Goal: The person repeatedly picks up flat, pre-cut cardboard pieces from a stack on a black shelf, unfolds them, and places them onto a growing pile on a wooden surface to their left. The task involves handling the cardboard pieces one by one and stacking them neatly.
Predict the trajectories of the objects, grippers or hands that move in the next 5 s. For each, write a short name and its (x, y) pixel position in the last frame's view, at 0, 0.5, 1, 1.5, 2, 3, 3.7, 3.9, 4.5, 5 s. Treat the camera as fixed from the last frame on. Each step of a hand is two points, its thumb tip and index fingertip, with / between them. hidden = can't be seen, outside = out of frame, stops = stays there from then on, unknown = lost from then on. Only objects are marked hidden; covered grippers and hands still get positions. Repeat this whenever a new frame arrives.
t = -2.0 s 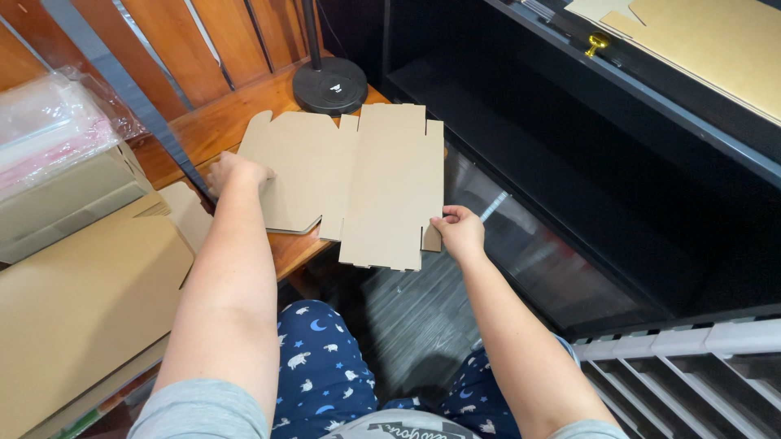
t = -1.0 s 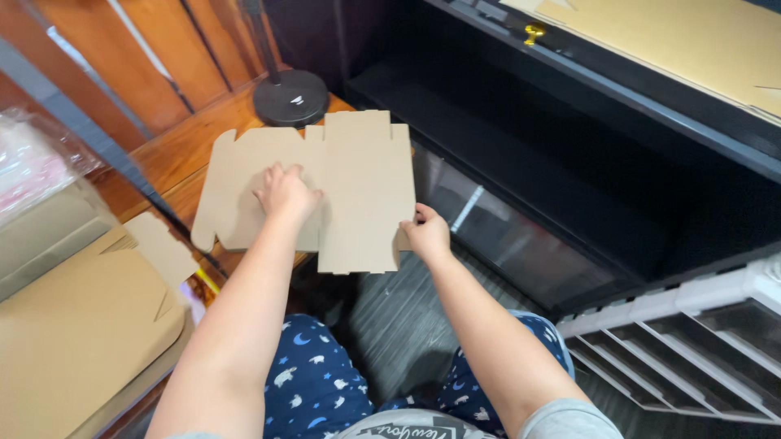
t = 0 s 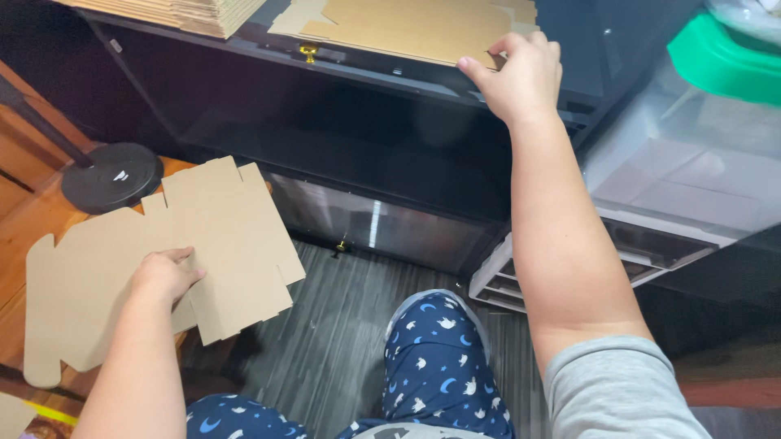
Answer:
right hand: (459, 65)/(491, 59) (460, 74)/(492, 60) (466, 74)/(493, 59) (469, 76)/(494, 57) (472, 85)/(495, 59) (468, 79)/(494, 59) (455, 80)/(490, 57) stops

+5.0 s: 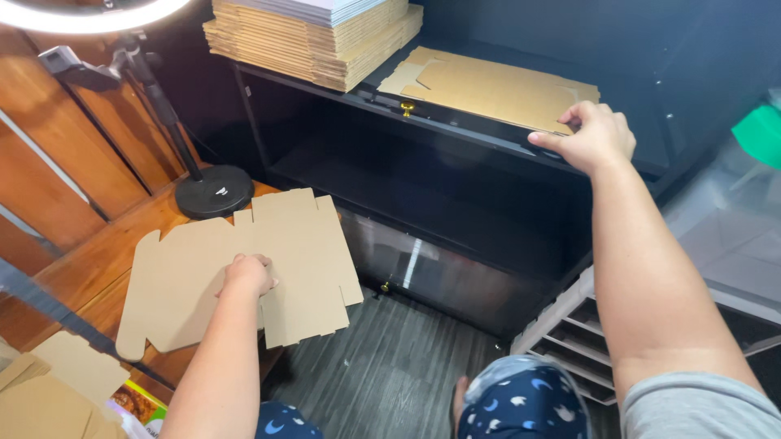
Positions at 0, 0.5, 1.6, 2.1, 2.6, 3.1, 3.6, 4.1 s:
flat die-cut cardboard box blank: (491, 89) (491, 89) (498, 86) (498, 94) (482, 105) (460, 131) (393, 194) (369, 240)
left hand: (275, 290)/(270, 270) (275, 291)/(270, 269) (476, 121)/(476, 131) (481, 120)/(457, 124) (457, 125)/(449, 126) (405, 150)/(406, 143) (326, 213)/(331, 204) (307, 251)/(312, 241)
right hand: (529, 144)/(563, 129) (532, 142)/(559, 132) (522, 136)/(552, 128) (521, 154)/(552, 144) (622, 112)/(621, 111) (568, 150)/(558, 128) (527, 230)/(498, 198) (422, 232)/(412, 221)

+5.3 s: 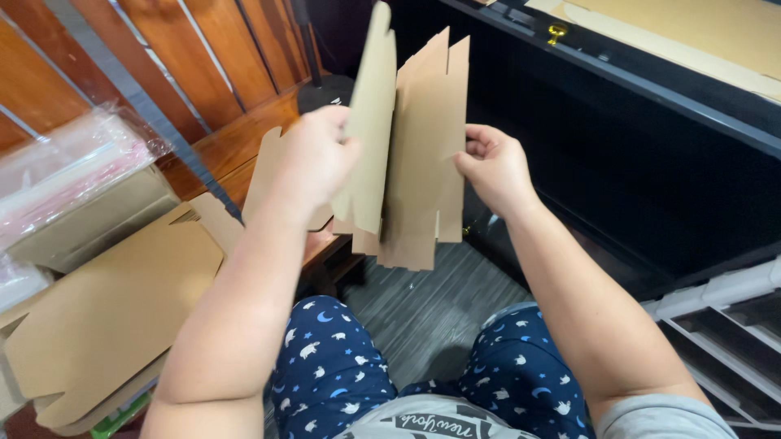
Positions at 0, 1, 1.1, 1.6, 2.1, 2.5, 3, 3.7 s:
flat die-cut cardboard box blank: (390, 152) (349, 179) (350, 179) (350, 180) (349, 181) (350, 180) (346, 182) (355, 174)
left hand: (354, 154)/(362, 140) (246, 174)/(257, 163) (248, 179)/(255, 167) (254, 190)/(252, 177) (252, 184)/(250, 173) (275, 195)/(254, 180) (322, 183)/(302, 171) (368, 200)/(337, 184)
right hand: (455, 165)/(455, 136) (440, 197)/(437, 172) (439, 199)/(436, 173) (438, 202)/(438, 187) (434, 201)/(436, 186) (426, 206)/(431, 190) (416, 208)/(424, 194) (433, 221)/(433, 209)

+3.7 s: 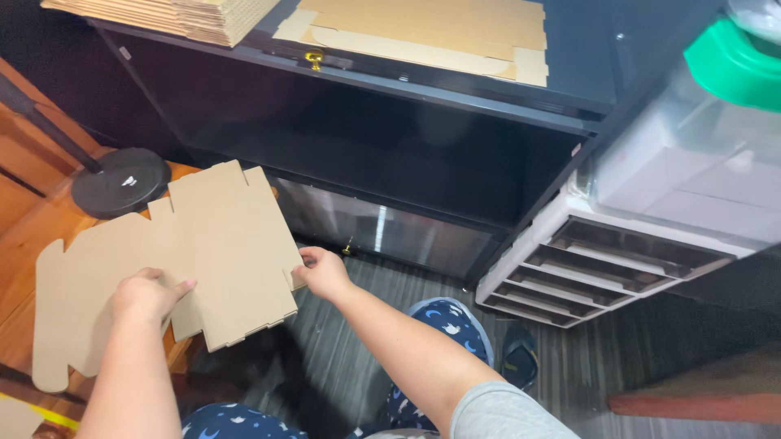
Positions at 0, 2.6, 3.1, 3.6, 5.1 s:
flat die-cut cardboard box blank: (168, 266) (151, 284) stops
flat die-cut cardboard box blank: (417, 30) (417, 30) (417, 30) (417, 30) (423, 11)
left hand: (208, 279)/(165, 275) (197, 298)/(163, 288) (201, 264)/(175, 254) (325, 112)/(314, 97) (365, 78)/(342, 49)
right hand: (291, 270)/(288, 256) (452, 338)/(452, 314) (509, 165)/(503, 153) (473, 81)/(493, 68) (466, 69)/(496, 73)

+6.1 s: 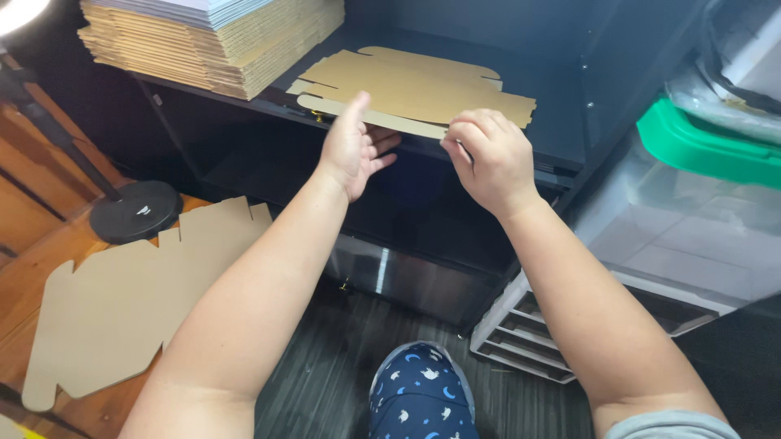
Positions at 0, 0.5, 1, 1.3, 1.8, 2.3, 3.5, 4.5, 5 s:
flat die-cut cardboard box blank: (415, 98) (404, 112) (401, 114) (389, 109) (401, 100) (383, 155) (179, 274) (169, 292) (162, 298)
left hand: (369, 97)/(390, 120) (392, 149)/(379, 138) (387, 157)/(382, 147) (386, 152)/(379, 149) (362, 170)/(345, 175) (252, 191)/(244, 183) (32, 299)/(45, 277) (63, 330)/(27, 334) (87, 336)/(30, 343)
right hand: (443, 142)/(452, 144) (432, 155)/(438, 142) (440, 146)/(442, 142) (453, 123)/(460, 138) (488, 73)/(477, 65) (555, 57)/(539, 52) (306, 272)/(311, 256) (288, 291)/(299, 278) (279, 298)/(293, 275)

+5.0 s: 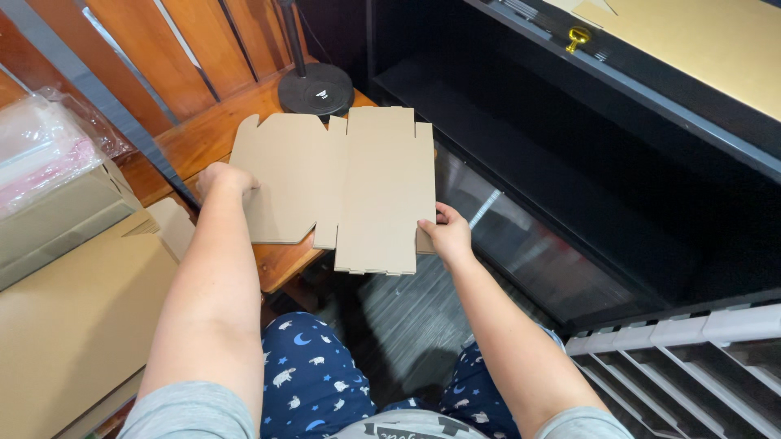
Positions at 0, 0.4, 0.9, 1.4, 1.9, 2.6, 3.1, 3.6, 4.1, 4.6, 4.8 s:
flat die-cut cardboard box blank: (689, 43) (689, 43) (689, 43) (689, 43) (689, 43) (689, 43) (702, 37) (691, 62) (647, 99) (588, 129) (561, 145)
left hand: (264, 192)/(224, 180) (290, 160)/(284, 147) (341, 187)/(335, 169) (361, 188)/(350, 167) (346, 181)/(354, 171) (564, 67)/(557, 65) (690, 69)/(652, 81) (675, 79)/(628, 72) (607, 91)/(592, 76) (528, 116)/(527, 105) (499, 127)/(502, 116)
right hand: (416, 224)/(434, 206) (418, 224)/(438, 202) (425, 221)/(439, 200) (412, 230)/(433, 204) (535, 203)/(536, 191) (779, 147)/outside (776, 132)/(779, 123) (740, 175)/(747, 168) outside (708, 209)/(702, 180) (652, 212)/(643, 181)

